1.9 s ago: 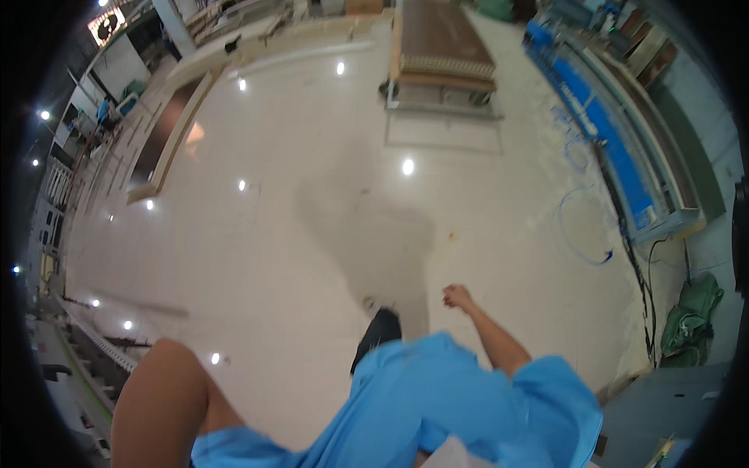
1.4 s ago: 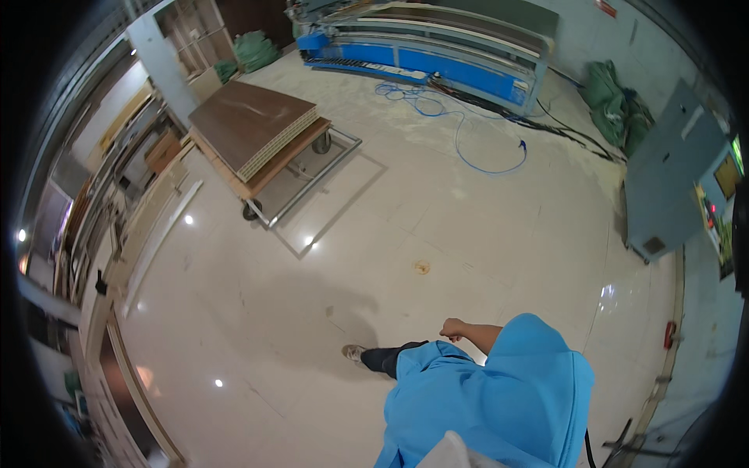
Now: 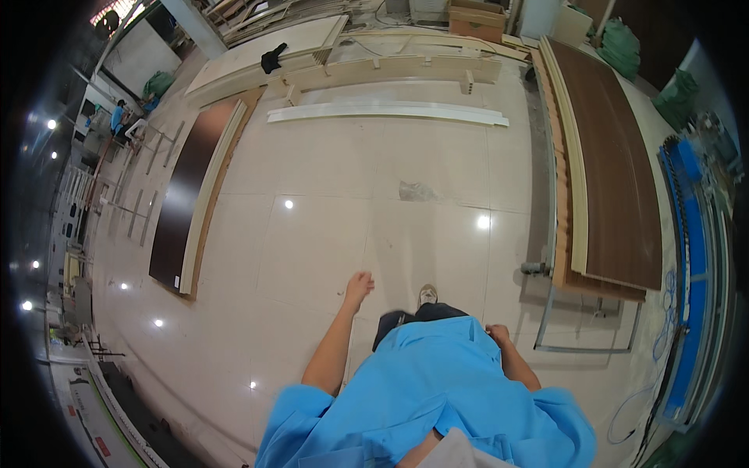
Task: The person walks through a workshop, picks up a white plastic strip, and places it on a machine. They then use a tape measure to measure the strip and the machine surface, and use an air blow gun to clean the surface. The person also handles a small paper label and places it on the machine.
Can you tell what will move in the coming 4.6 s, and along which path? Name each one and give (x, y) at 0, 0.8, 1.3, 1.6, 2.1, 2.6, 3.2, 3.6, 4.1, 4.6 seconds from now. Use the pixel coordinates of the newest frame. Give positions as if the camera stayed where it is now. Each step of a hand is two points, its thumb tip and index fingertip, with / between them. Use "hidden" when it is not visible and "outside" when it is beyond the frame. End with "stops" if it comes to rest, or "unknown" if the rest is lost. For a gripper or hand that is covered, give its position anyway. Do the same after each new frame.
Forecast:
left hand: (367, 274)/(370, 276) (361, 96)/(363, 101) (367, 123)/(369, 127) (367, 113)/(370, 114) (363, 55)/(364, 59) (412, 39)/(411, 42) (448, 44)/(447, 45) (408, 63)/(407, 67) (406, 65)/(404, 69) (431, 71)/(428, 75)
right hand: (481, 328)/(483, 329) (457, 119)/(459, 125) (398, 46)/(399, 50) (369, 40)/(372, 43) (345, 47)/(347, 49) (346, 48)/(347, 47) (355, 44)/(355, 46) (349, 46)/(350, 47) (316, 82)/(318, 85) (323, 78)/(325, 80)

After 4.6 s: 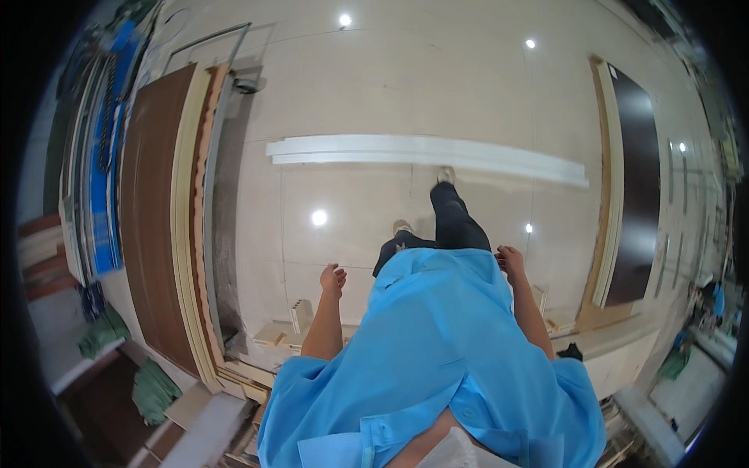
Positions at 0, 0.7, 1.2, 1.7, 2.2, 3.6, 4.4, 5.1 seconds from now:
left hand: (329, 263)/(337, 264) (381, 159)/(388, 164) (370, 144)/(379, 145) (353, 132)/(363, 136) (336, 55)/(343, 61) (273, 12)/(281, 14) outside outside
right hand: (500, 246)/(498, 249) (516, 166)/(514, 170) (497, 88)/(498, 94) (491, 71)/(492, 77) (481, 59)/(482, 65) outside outside outside

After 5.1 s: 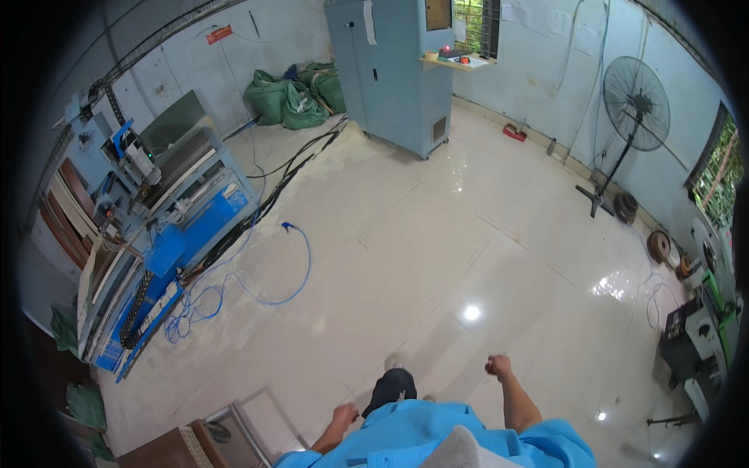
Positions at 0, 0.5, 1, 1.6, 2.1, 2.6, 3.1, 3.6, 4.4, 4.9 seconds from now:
blue air blow gun: (287, 226) (287, 226) (287, 226) (287, 226) (287, 226) (287, 226) (287, 226) (298, 228) (224, 155) (211, 155)
small thin silver-white strip: hidden hidden hidden hidden hidden hidden (326, 170) (326, 170) (258, 152) (228, 144)
left hand: (361, 411)/(359, 411) (340, 257)/(341, 262) (354, 187)/(356, 190) (327, 142)/(328, 144) (336, 156)/(338, 160) (317, 182)/(319, 185) (297, 209)/(292, 219) (307, 230)/(297, 235) (227, 152)/(232, 157) (214, 152)/(218, 157)
right hand: (489, 356)/(487, 360) (447, 247)/(447, 253) (429, 108)/(429, 112) outside unknown

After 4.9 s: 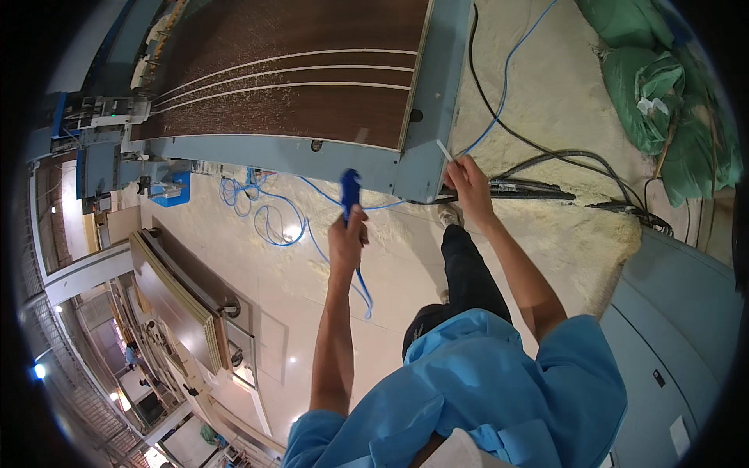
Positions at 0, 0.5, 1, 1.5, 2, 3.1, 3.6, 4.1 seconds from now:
blue air blow gun: (350, 192) (362, 187) (378, 201) (384, 204) (378, 203) (382, 205) (377, 203) (369, 206)
small thin silver-white strip: (445, 151) (424, 93) (419, 94) (425, 89) (426, 90) (423, 91) (421, 90) (410, 87)
left hand: (361, 206)/(367, 225) (371, 197)/(374, 219) (388, 213)/(388, 227) (395, 219)/(395, 229) (389, 216)/(389, 227) (393, 218)/(394, 228) (390, 216)/(392, 226) (383, 218)/(384, 226)
right hand: (450, 166)/(450, 169) (432, 97)/(432, 102) (427, 90)/(432, 99) (430, 87)/(439, 93) (433, 90)/(443, 96) (430, 90)/(435, 102) (427, 90)/(436, 101) (410, 87)/(425, 95)

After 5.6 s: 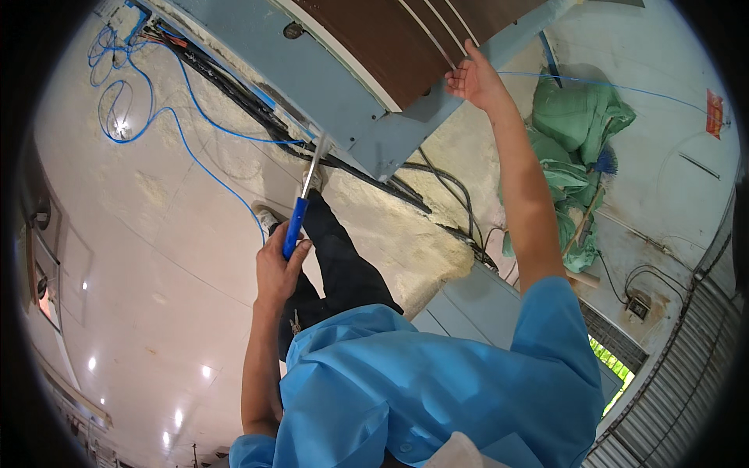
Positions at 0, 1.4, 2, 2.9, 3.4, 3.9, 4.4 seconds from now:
blue air blow gun: (296, 225) (286, 239) (279, 243) (278, 234) (293, 251) (300, 257) (307, 252)
small thin silver-white strip: (451, 64) (455, 59) (444, 49) (438, 57) (426, 42) (424, 42) (406, 12)
left hand: (310, 242)/(296, 226) (296, 254)/(287, 242) (291, 256)/(281, 247) (295, 249)/(284, 242) (308, 267)/(293, 259) (316, 273)/(301, 266) (327, 269)/(307, 262)
right hand: (459, 41)/(451, 65) (435, 32)/(441, 58) (447, 51)/(444, 58) (456, 47)/(437, 63) (442, 50)/(437, 68) (434, 53)/(437, 67) (414, 31)/(409, 17)

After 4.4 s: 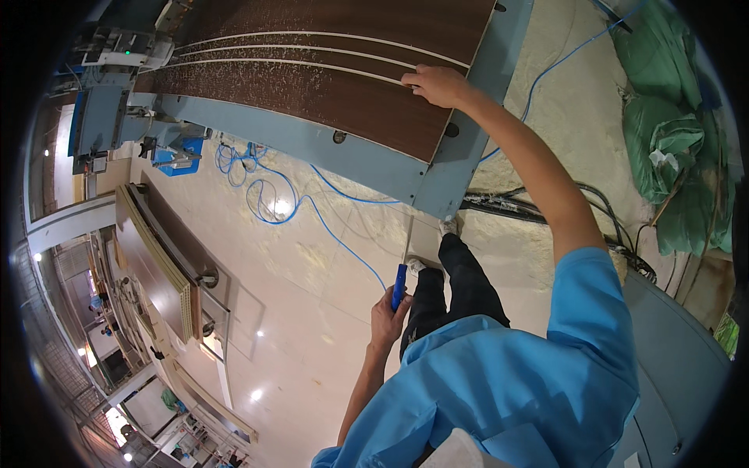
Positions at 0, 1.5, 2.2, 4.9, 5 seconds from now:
blue air blow gun: (399, 284) (482, 374) (516, 405) (471, 399) (472, 399)
left hand: (412, 295)/(404, 292) (486, 386)/(475, 378) (515, 408)/(518, 400) (478, 391)/(474, 386) (476, 388)/(473, 383)
right hand: (416, 91)/(407, 83) (552, 346)/(550, 345) (556, 370)/(558, 367) (578, 300)/(582, 296) (578, 289)/(583, 285)

